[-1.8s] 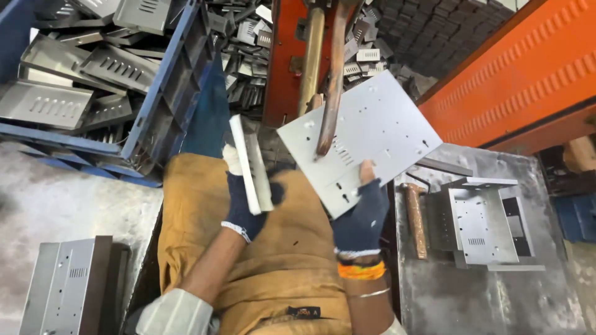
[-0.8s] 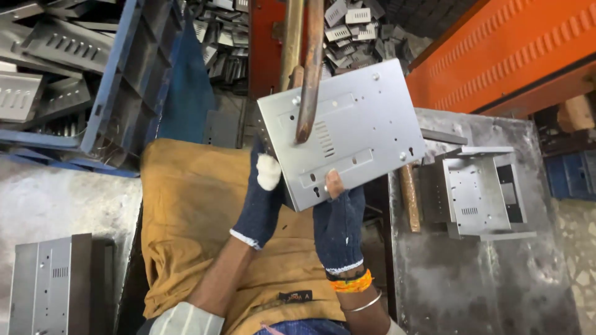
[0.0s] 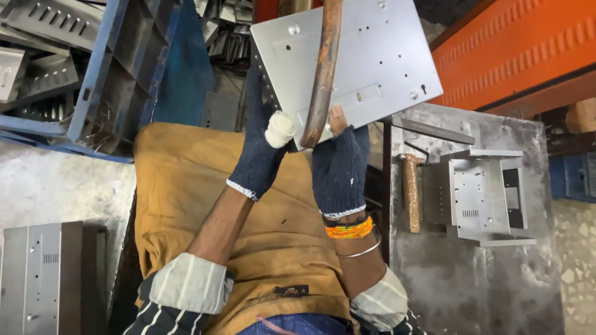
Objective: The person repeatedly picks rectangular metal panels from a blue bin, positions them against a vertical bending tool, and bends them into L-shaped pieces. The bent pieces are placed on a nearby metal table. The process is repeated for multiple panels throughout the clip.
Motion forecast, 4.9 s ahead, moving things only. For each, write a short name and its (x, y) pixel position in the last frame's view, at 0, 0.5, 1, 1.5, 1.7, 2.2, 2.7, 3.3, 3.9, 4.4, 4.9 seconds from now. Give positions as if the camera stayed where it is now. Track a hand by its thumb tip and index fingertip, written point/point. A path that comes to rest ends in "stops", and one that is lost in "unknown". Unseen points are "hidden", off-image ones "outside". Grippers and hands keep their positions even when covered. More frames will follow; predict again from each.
large perforated metal chassis: (345, 65) (347, 74) (352, 99) (360, 110) (368, 110) (375, 105) (375, 101) (352, 73) (330, 73) (306, 60) (333, 76)
small louvered metal panel: (266, 88) (268, 95) (293, 163) (318, 182) (324, 187) (324, 181) (331, 188) hidden hidden hidden (310, 159)
left hand: (290, 100)/(267, 68) (284, 108)/(263, 76) (242, 101)/(244, 70) (277, 150)/(294, 121) (282, 157)/(302, 126) (284, 145)/(296, 126) (285, 155)/(299, 131) (332, 173)/(296, 123) (289, 173)/(261, 118) (258, 162)/(239, 116) (281, 154)/(252, 115)
right hand: (338, 113)/(339, 97) (337, 123)/(338, 103) (368, 145)/(362, 115) (400, 141)/(379, 123) (403, 148)/(392, 126) (391, 150)/(395, 121) (395, 148)/(394, 115) (391, 104)/(382, 76) (367, 110)/(368, 78) (348, 105)/(338, 89) (372, 114)/(358, 101)

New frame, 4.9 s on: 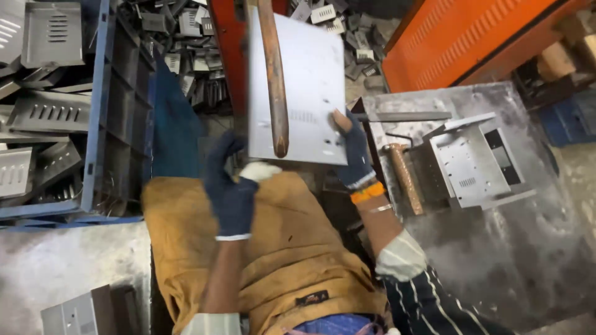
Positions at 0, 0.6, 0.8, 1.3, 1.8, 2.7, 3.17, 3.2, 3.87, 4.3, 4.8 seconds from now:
large perforated metal chassis: (296, 91) (309, 148) (315, 147) (317, 135) (320, 137) (235, 203) (208, 134) (209, 132) (215, 122) (217, 108) (341, 229)
small louvered metal panel: (293, 166) (250, 167) (249, 166) (256, 149) (258, 149) (302, 202) (286, 149) (287, 148) (288, 141) (287, 134) (406, 220)
left hand: (262, 164)/(230, 135) (280, 172)/(251, 121) (287, 186)/(248, 119) (285, 174)/(256, 111) (254, 120)/(274, 110) (254, 174)/(239, 177) (259, 130)/(242, 127) (261, 129)/(242, 128) (266, 125)/(246, 123) (261, 112)/(247, 106) (373, 229)/(360, 226)
right hand: (336, 115)/(324, 108) (302, 130)/(321, 145) (304, 132)/(327, 150) (305, 126)/(325, 143) (302, 131)/(319, 142) (343, 170)/(343, 149) (283, 166)/(300, 113) (281, 166)/(300, 113) (288, 157)/(300, 117) (305, 127)/(302, 98) (393, 174)/(391, 192)

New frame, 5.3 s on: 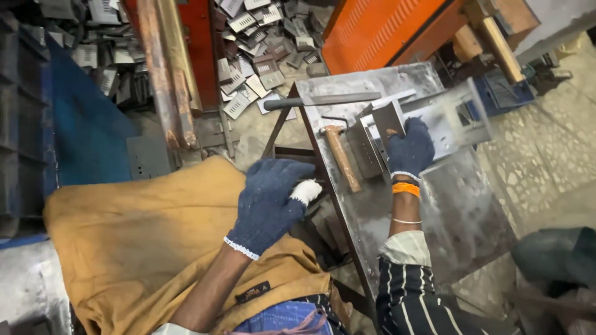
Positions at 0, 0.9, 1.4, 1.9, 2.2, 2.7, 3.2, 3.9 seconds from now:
large perforated metal chassis: (433, 126) (339, 159) hidden hidden hidden hidden hidden hidden
small louvered metal panel: (389, 130) (321, 174) hidden hidden hidden hidden hidden hidden
large perforated metal chassis: hidden outside hidden outside outside outside (216, 120) (128, 159)
small louvered metal panel: outside outside outside outside outside outside (147, 202) (170, 186)
left hand: (316, 189)/(313, 171) outside outside outside outside outside (138, 209)/(186, 187) (128, 168)/(171, 179)
right hand: (389, 130)/(405, 129) (84, 301)/(76, 299) outside (101, 207)/(143, 193) (116, 206)/(155, 194) (123, 213)/(141, 176) (276, 132)/(264, 113) (220, 195)/(217, 173)

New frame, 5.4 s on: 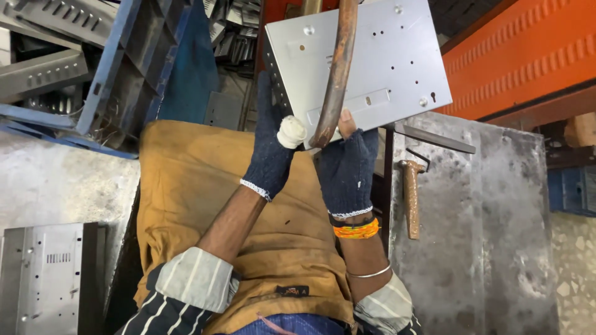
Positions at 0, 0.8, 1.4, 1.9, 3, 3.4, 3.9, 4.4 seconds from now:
large perforated metal chassis: (359, 70) (365, 84) (364, 106) (375, 94) (352, 60) (338, 64) (310, 71) (297, 64)
small louvered metal panel: (277, 84) (292, 137) (325, 182) (326, 175) hidden hidden hidden (291, 157)
left hand: (268, 87)/(290, 67) (267, 121)/(262, 91) (279, 143)/(297, 118) (287, 140)/(300, 129) (339, 158)/(314, 116) (308, 162)/(273, 107) (268, 168)/(251, 119) (244, 153)/(232, 114)
right hand: (346, 114)/(350, 99) (361, 138)/(365, 117) (389, 140)/(379, 120) (378, 137)/(392, 107) (386, 81)/(382, 61) (373, 86)/(368, 65) (352, 96)/(348, 70) (340, 91)/(338, 66)

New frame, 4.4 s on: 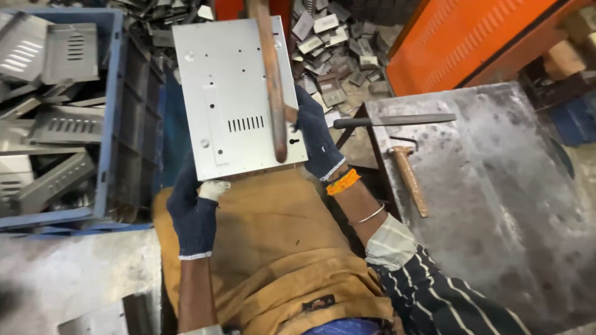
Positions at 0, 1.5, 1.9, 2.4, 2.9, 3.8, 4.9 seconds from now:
large perforated metal chassis: (240, 98) (316, 132) (315, 128) (263, 210) (212, 166) (214, 133) (400, 191)
small louvered metal panel: (261, 173) (253, 146) (254, 146) (242, 219) (288, 167) (294, 141) (458, 197)
left hand: (220, 182)/(201, 154) (272, 175)/(249, 121) (278, 160)/(249, 114) (221, 199)/(218, 183) (261, 157)/(246, 158) (259, 145)/(249, 136) (414, 217)/(410, 208)
right hand: (283, 107)/(278, 88) (291, 128)/(312, 143) (290, 127)/(308, 136) (296, 180)/(310, 200) (293, 186)/(293, 138) (292, 169)/(296, 126) (451, 158)/(432, 178)

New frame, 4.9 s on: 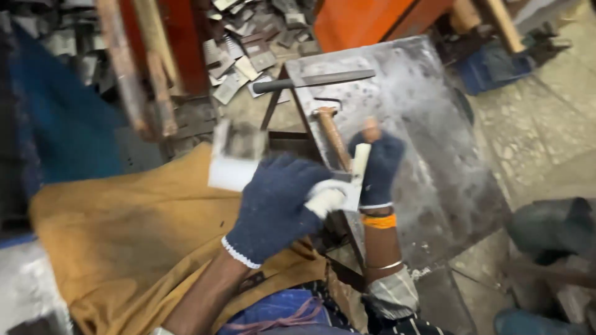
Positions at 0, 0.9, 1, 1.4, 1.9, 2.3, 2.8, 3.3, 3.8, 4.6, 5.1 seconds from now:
large perforated metal chassis: (284, 177) (371, 129) stops
small louvered metal panel: (359, 172) (317, 146) stops
large perforated metal chassis: outside outside outside outside outside outside outside (19, 34) outside (84, 117) (81, 46)
small louvered metal panel: outside outside outside outside outside outside outside (56, 162) (117, 164) (171, 155) (141, 97)
left hand: (331, 193)/(328, 183) (187, 181)/(179, 168) (119, 202)/(127, 196) outside outside outside outside (24, 172)/(58, 152) (101, 169)/(140, 151) (145, 145)/(172, 128) (168, 107)/(140, 78)
right hand: (370, 123)/(355, 146) (232, 166)/(223, 160) (169, 207)/(160, 202) (95, 296)/(88, 290) (13, 314)/outside (136, 191)/(166, 174) (106, 206)/(124, 181) (249, 106)/(252, 75) (219, 135)/(207, 115) (217, 161)/(230, 125) (197, 108)/(195, 87)

